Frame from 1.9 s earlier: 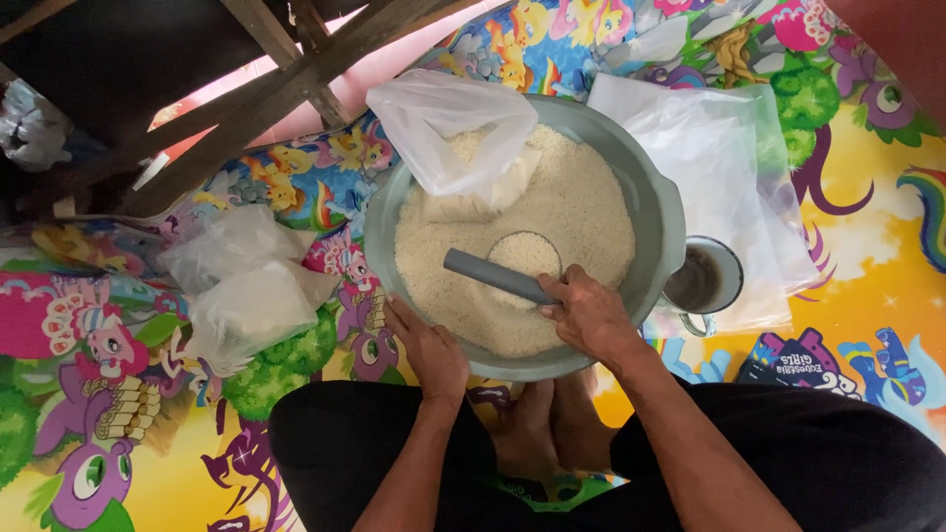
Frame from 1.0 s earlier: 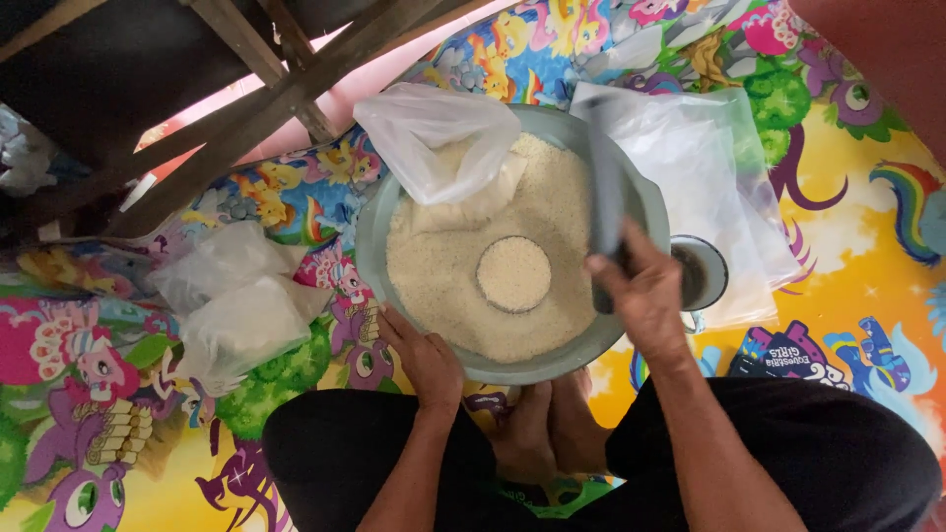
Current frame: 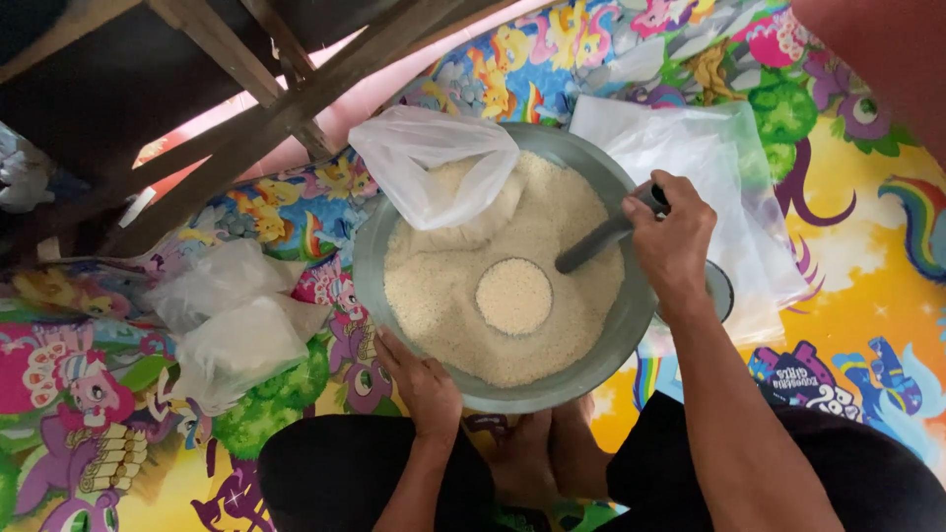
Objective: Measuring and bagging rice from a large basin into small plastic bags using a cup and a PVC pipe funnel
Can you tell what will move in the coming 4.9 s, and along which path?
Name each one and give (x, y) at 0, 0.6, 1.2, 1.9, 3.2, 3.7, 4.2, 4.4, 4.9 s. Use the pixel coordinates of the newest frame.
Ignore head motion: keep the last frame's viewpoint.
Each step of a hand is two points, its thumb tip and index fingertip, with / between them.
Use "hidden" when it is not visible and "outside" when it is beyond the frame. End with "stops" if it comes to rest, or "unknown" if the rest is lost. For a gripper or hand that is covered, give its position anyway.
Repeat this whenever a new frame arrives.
gray PVC pipe: (612, 229) (639, 202) (629, 204) stops
metal measuring cup: (514, 296) (514, 296) (514, 296) (514, 296) (511, 299) (546, 340) (563, 387) (569, 382) (563, 369)
clear plastic bag with rice: (442, 176) (442, 176) (442, 176) (481, 213) (491, 239) (527, 279) (550, 333) (553, 331) (546, 324)
left hand: (422, 351)/(378, 325) (424, 359)/(384, 327) (404, 235)/(375, 238) (416, 269)/(412, 257) (462, 283)/(467, 274) (485, 287)/(485, 307) (507, 372)/(532, 351) (506, 369)/(531, 355) (498, 359)/(511, 344)
right hand: (627, 196)/(657, 170) (650, 176)/(676, 147) (539, 167)/(563, 174) (554, 205)/(555, 201) (545, 259)/(531, 284) (591, 274)/(576, 306) (615, 344)/(607, 365) (620, 348)/(609, 321) (545, 430)/(597, 336)

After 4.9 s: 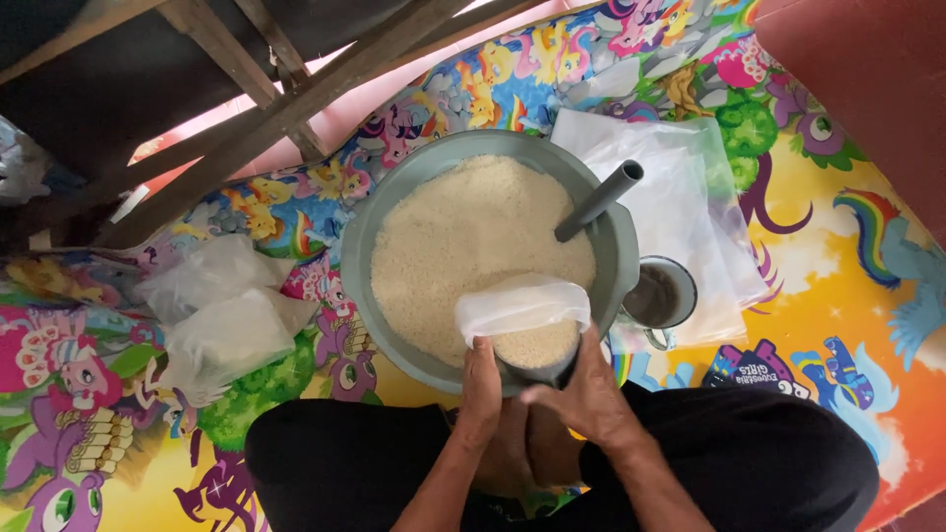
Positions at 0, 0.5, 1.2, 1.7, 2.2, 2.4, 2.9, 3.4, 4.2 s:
metal measuring cup: (537, 346) (548, 348) (575, 339) (574, 332) (564, 332) (558, 324) (570, 303) (587, 304) (598, 273)
clear plastic bag with rice: (522, 306) (516, 302) (494, 311) (489, 306) (486, 306) (480, 304) (494, 296) (502, 300) (517, 295)
left hand: (476, 338)/(490, 329) (474, 327)/(509, 308) (503, 341)/(547, 326) (531, 351)/(551, 323) (548, 359)/(552, 321) (543, 358)/(550, 322) (582, 338)/(554, 290) (582, 343)/(560, 296) (539, 316)/(535, 321)
right hand: (517, 396)/(568, 315) (536, 385)/(580, 293) (572, 359)/(590, 274) (570, 352)/(582, 268) (556, 333)/(574, 264) (553, 336)/(595, 275) (553, 290)/(627, 283) (560, 291)/(626, 285) (567, 260)/(641, 239)

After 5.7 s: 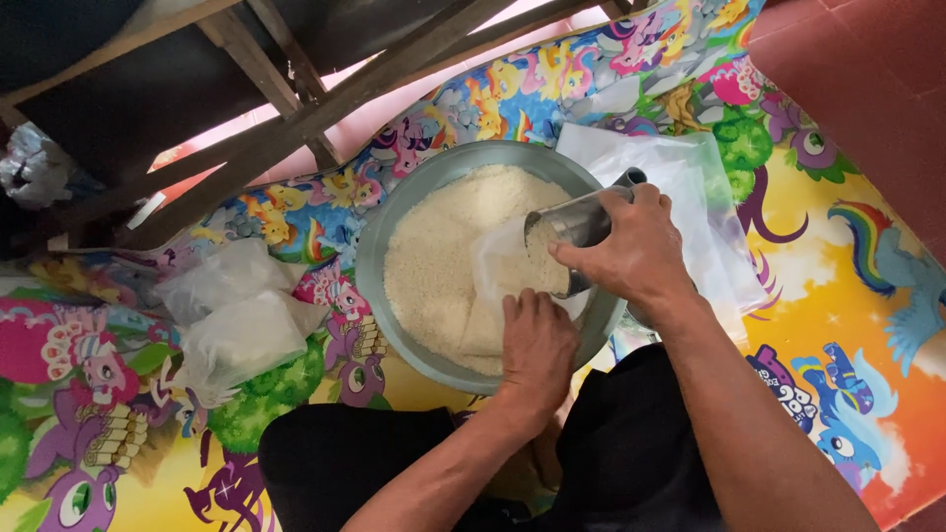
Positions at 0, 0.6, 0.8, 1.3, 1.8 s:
metal measuring cup: (579, 236) (572, 232) (564, 231) (560, 228) (566, 219)
left hand: (561, 322)/(556, 320) (547, 340)/(550, 308) (561, 323)/(560, 297) (583, 325)/(575, 323) (549, 331)/(553, 313)
right hand: (549, 245)/(604, 206) (544, 246)/(594, 198) (527, 252)/(580, 201) (529, 256)/(578, 200) (549, 250)/(580, 187)

